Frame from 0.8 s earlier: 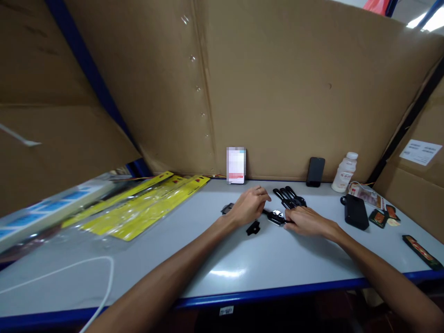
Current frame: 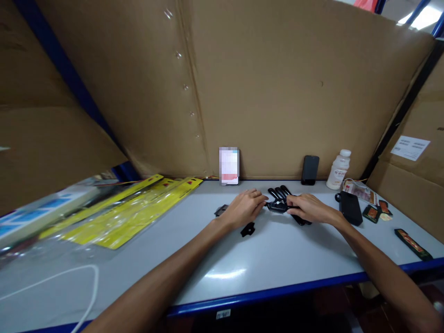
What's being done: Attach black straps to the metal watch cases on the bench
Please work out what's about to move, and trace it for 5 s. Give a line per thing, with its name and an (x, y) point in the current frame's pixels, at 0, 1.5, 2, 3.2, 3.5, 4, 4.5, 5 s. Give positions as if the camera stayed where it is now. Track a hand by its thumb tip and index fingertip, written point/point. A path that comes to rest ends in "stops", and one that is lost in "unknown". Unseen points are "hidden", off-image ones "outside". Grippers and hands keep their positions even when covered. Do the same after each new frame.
black two-handled spokeshave: (277, 206) (301, 198) stops
black two-handled spokeshave: (284, 203) (284, 203) (283, 205) (271, 220) stops
slotted silver blade: (244, 200) (244, 200) (250, 201) (272, 216) stops
left hand: (265, 203)/(267, 203) (235, 201)/(233, 202) (249, 205)/(246, 200) (269, 212)/(271, 214) (268, 211)/(271, 213) (271, 212)/(274, 214) (234, 197)/(234, 201) (239, 219)/(242, 216)
right hand: (289, 210)/(289, 209) (301, 199)/(305, 203) (289, 216)/(295, 217) (290, 225)/(289, 224) (288, 224)/(287, 225) (283, 226)/(284, 225) stops

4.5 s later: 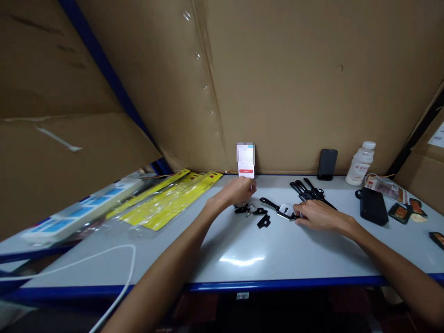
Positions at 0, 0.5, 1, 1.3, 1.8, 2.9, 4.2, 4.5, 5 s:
black metal cap plate: (260, 211) (260, 211) (260, 210) (260, 210) (284, 206) (284, 212) (288, 212) hidden hidden
left hand: (251, 191)/(251, 195) (256, 212)/(258, 209) (257, 214)/(257, 210) (257, 214)/(251, 214) (281, 201)/(285, 203) (252, 206)/(250, 205) (283, 206)/(284, 210) (280, 206)/(283, 211) (283, 203)/(286, 208)

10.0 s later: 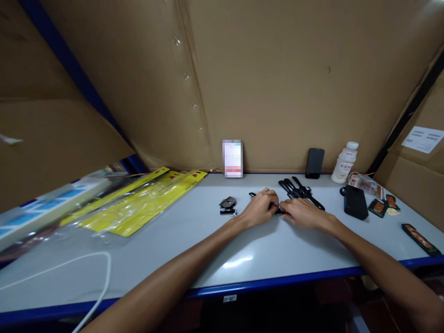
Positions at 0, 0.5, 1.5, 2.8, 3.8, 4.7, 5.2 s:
left hand: (272, 207)/(277, 212) (265, 207)/(281, 205) (265, 204)/(284, 199) (265, 201)/(279, 197) (273, 211)/(271, 207) (272, 210)/(269, 208) (268, 207)/(266, 210)
right hand: (284, 216)/(283, 214) (284, 217)/(282, 213) (284, 216)/(283, 214) (284, 216)/(283, 214) (292, 213)/(292, 212) (291, 212)/(287, 209) (286, 212)/(287, 209)

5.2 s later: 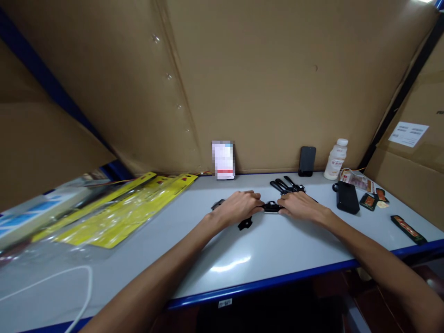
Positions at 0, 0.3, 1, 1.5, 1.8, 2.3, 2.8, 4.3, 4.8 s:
black two-handled spokeshave: (271, 207) (269, 206) (267, 205) (269, 208) (269, 208) (271, 207) (268, 205) (305, 184) (289, 190)
black metal cap plate: (271, 205) (269, 204) (267, 203) (269, 206) (269, 207) (269, 205) (268, 204) (305, 183) (289, 189)
left hand: (262, 207)/(260, 210) (260, 206)/(259, 208) (258, 205)/(257, 207) (259, 205)/(260, 208) (266, 200)/(261, 203) (266, 201)/(263, 204) (262, 196)/(260, 201) (250, 185)/(249, 192) (250, 188)/(250, 194)
right hand: (281, 211)/(282, 208) (281, 207)/(280, 207) (277, 207)/(280, 207) (280, 211)/(281, 209) (280, 212)/(281, 209) (275, 213)/(276, 210) (278, 211)/(279, 208) (313, 193)/(312, 194) (299, 196)/(300, 196)

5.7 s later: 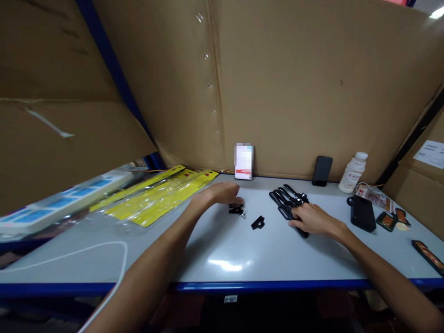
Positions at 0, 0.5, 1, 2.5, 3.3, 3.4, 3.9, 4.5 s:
black two-handled spokeshave: (286, 212) (285, 212) (278, 215) (281, 213) (279, 217) stops
slotted silver blade: hidden (238, 202) (237, 203) (279, 210) (279, 213) stops

